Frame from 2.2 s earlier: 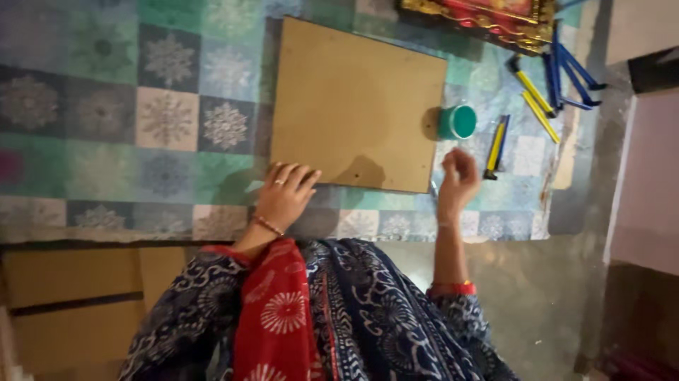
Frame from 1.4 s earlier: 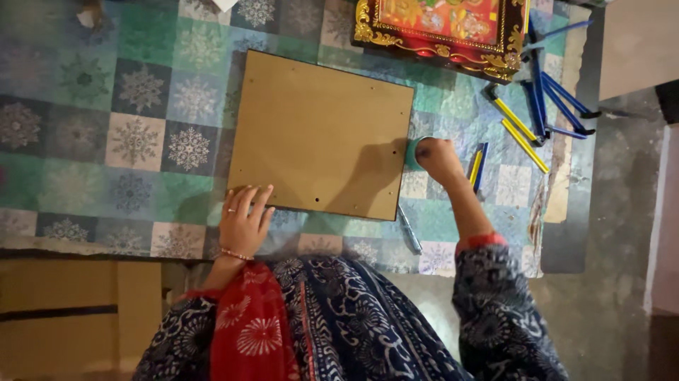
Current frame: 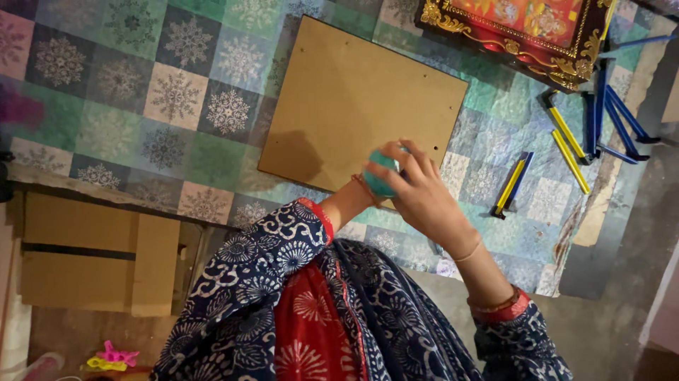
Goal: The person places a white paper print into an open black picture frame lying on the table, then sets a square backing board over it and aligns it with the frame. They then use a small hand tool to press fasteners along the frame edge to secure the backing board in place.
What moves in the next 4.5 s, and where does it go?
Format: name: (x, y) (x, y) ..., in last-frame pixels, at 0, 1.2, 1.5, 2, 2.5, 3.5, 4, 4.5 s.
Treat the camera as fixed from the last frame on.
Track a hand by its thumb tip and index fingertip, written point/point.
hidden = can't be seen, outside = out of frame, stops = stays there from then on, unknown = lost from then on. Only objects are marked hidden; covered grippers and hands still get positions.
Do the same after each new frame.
small green plastic cup: (382, 175) (490, 183) stops
small clear-handled screwdriver: (435, 247) (435, 247) (435, 247) (435, 247) (435, 247) (435, 247) (435, 247) (436, 229)
left hand: (414, 180)/(424, 155) (331, 165)/(339, 148) (330, 177)/(338, 159) (314, 161)/(324, 143) (289, 136)/(293, 121) (302, 145)/(309, 135) (301, 149)/(309, 137) (286, 163)/(293, 147)
right hand: (387, 196)/(369, 166) (398, 168)/(414, 152) (353, 183)/(355, 172) (312, 161)/(311, 156) (314, 142)/(317, 141) (323, 141)/(323, 133) (320, 134)/(327, 132) (440, 226)/(454, 224)

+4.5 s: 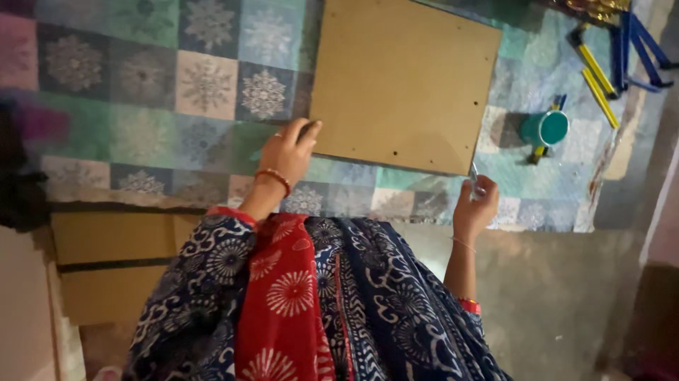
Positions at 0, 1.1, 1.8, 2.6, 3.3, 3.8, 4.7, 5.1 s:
small clear-handled screwdriver: (475, 183) (450, 183) (455, 183) (457, 181) (454, 176) stops
left hand: (312, 141)/(319, 123) (390, 172)/(406, 156) (389, 168)/(410, 157) (391, 166)/(410, 156) stops
right hand: (469, 181)/(481, 177) (437, 186)/(437, 177) (438, 184)/(437, 174) (443, 183)/(441, 175) (443, 180)/(439, 172) stops

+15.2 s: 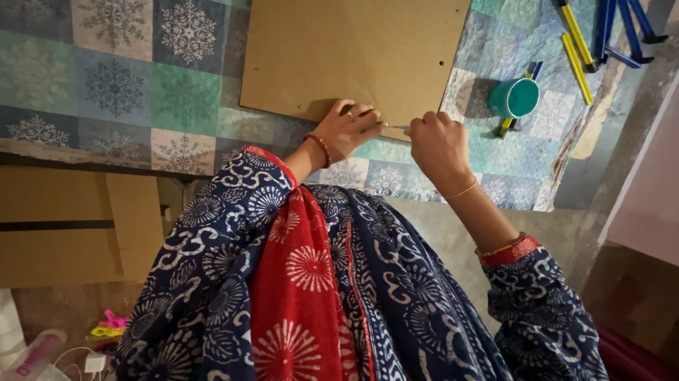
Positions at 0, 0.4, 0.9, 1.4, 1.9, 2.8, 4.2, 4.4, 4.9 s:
small clear-handled screwdriver: (407, 129) (403, 129) (434, 129) (448, 133) (446, 161) (442, 139) (440, 131) (439, 128) (437, 124)
left hand: (365, 135)/(383, 127) (365, 134)/(383, 126) (364, 135)/(387, 125) (370, 144)/(389, 129) (398, 152)/(416, 119) (391, 144)/(411, 120) stops
right hand: (408, 132)/(418, 137) (403, 129)/(417, 139) (439, 127)/(449, 136) (448, 134)/(453, 133) (444, 156)/(449, 156) (438, 141)/(443, 133) (440, 135)/(441, 130) (440, 132)/(442, 127) (440, 129)/(440, 129)

